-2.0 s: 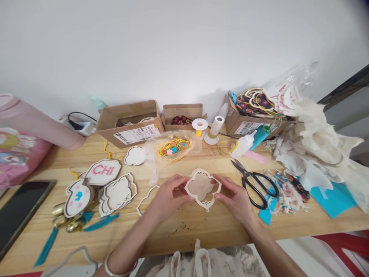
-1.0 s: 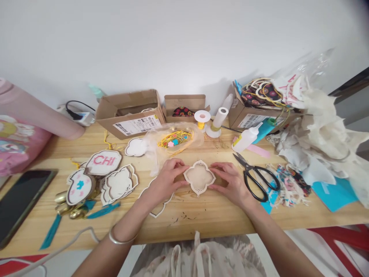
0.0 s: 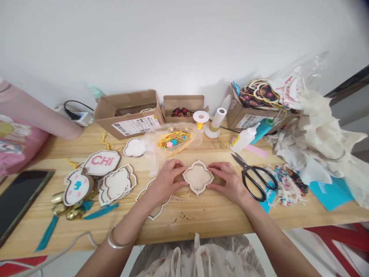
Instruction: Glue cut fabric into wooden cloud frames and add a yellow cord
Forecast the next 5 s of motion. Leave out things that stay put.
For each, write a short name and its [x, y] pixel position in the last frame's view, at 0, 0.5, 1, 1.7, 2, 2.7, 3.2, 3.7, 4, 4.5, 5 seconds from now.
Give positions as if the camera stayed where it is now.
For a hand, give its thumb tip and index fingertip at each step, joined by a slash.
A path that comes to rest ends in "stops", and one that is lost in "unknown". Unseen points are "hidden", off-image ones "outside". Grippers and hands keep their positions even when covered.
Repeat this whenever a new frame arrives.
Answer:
wooden cloud frame with cream insert: [198, 177] [198, 177] [198, 177] [198, 177] [198, 177] [198, 177] [197, 176] [193, 165] [191, 159] [197, 157] [194, 149]
left hand: [188, 182]/[191, 169] [188, 182]/[189, 169] [188, 181]/[189, 169] [188, 181]/[188, 170] [188, 179]/[190, 170] [189, 180]/[190, 170] [187, 178]/[186, 166] [189, 168]/[192, 156] [188, 148]/[191, 148] [195, 158]/[196, 151] [194, 156]/[192, 153]
right hand: [207, 184]/[205, 170] [208, 183]/[206, 170] [207, 184]/[205, 169] [207, 183]/[206, 170] [208, 184]/[206, 169] [208, 183]/[206, 170] [206, 181]/[204, 167] [202, 160]/[198, 161] [196, 149]/[194, 152] [203, 146]/[200, 153] [202, 149]/[203, 159]

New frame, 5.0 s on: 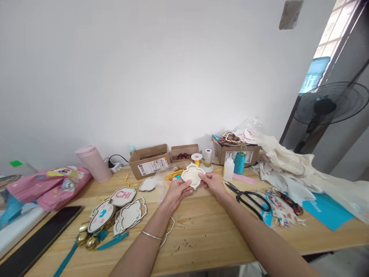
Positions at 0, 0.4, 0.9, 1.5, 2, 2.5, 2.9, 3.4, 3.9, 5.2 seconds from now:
wooden cloud frame with cream insert: [193, 175] [192, 175] [192, 171] [193, 171] [194, 171] [194, 175] [192, 179] [193, 180] [193, 180] [193, 193]
right hand: [198, 173]/[201, 184] [194, 178]/[198, 186] [193, 181]/[197, 188] [194, 181]/[197, 188] [202, 170]/[199, 167] [204, 172]/[201, 169] [199, 178]/[197, 174] [198, 180]/[195, 177] [198, 180]/[196, 177] [194, 180]/[194, 187]

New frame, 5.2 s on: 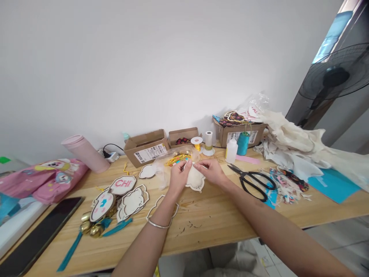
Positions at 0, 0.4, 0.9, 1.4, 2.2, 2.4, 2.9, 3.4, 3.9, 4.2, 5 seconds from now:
wooden cloud frame with cream insert: [194, 177] [193, 176] [197, 163] [194, 161] [194, 157] [194, 157] [194, 156] [194, 158] [194, 158] [192, 161] [196, 160]
left hand: [193, 161]/[193, 168] [192, 161]/[192, 168] [191, 161]/[194, 161] [188, 160]/[190, 158] [192, 163]/[192, 163] [192, 163]/[192, 163] [195, 165]/[193, 161] [193, 162]/[190, 157] stops
right hand: [194, 164]/[195, 171] [193, 165]/[197, 173] [204, 153]/[206, 163] [202, 154]/[207, 166] [197, 162]/[199, 169] [195, 165]/[199, 171] [193, 169]/[196, 168] [199, 166]/[200, 169] [202, 165]/[202, 169] [194, 173]/[197, 176] [203, 158]/[202, 158]

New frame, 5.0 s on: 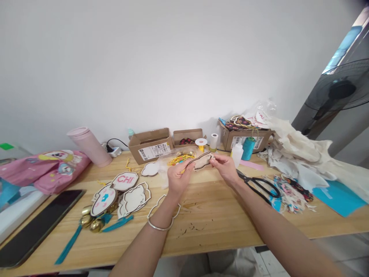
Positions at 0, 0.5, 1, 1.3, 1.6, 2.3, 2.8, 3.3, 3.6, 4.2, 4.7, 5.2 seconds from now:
wooden cloud frame with cream insert: [201, 162] [201, 162] [201, 163] [206, 166] [208, 162] [212, 170] [210, 168] [205, 166] [201, 162] stops
left hand: [194, 164]/[195, 160] [194, 165]/[196, 161] [194, 161]/[196, 158] [199, 159]/[202, 161] [200, 154]/[202, 161] [198, 165]/[202, 166] [197, 160]/[201, 167] [197, 155]/[199, 163] [195, 151]/[197, 158] stops
right hand: [209, 160]/[207, 160] [210, 162]/[210, 160] [207, 158]/[208, 165] [211, 152]/[216, 164] [217, 150]/[216, 162] [223, 163]/[217, 170] [222, 157]/[217, 165] [213, 154]/[209, 163] [209, 151]/[205, 158] [208, 150]/[205, 159] [208, 151]/[207, 160] [207, 150]/[211, 162]

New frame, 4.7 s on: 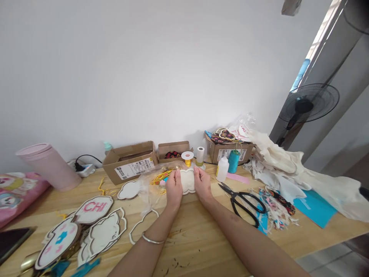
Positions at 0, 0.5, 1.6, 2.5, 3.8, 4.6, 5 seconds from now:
wooden cloud frame with cream insert: [187, 181] [187, 182] [186, 186] [187, 183] [193, 179] [194, 174] [192, 177]
left hand: [179, 169]/[182, 176] [179, 169]/[182, 176] [186, 170]/[188, 178] [182, 169]/[185, 174] [195, 183]/[196, 180] [193, 176]/[192, 170] [195, 186]/[190, 163]
right hand: [195, 167]/[194, 177] [194, 167]/[198, 179] [192, 173]/[193, 185] [193, 172]/[197, 181] [200, 171]/[204, 176] [203, 166]/[204, 173] [200, 167]/[201, 174]

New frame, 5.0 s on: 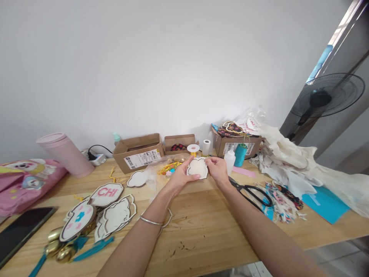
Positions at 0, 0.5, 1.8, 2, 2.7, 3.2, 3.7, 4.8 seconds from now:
wooden cloud frame with cream insert: [197, 168] [198, 168] [196, 168] [197, 169] [198, 165] [198, 162] [202, 162] [198, 164]
left hand: [201, 177]/[195, 155] [202, 177]/[196, 154] [200, 176]/[193, 154] [199, 174]/[193, 157] [202, 173]/[193, 149] [199, 170]/[207, 154] [201, 171]/[200, 155] [205, 172]/[189, 149]
right hand: [206, 159]/[207, 166] [207, 158]/[206, 164] [205, 159]/[207, 165] [205, 161]/[208, 166] [206, 157]/[207, 164] [209, 156]/[204, 160] [210, 153]/[208, 160] [208, 153]/[206, 160]

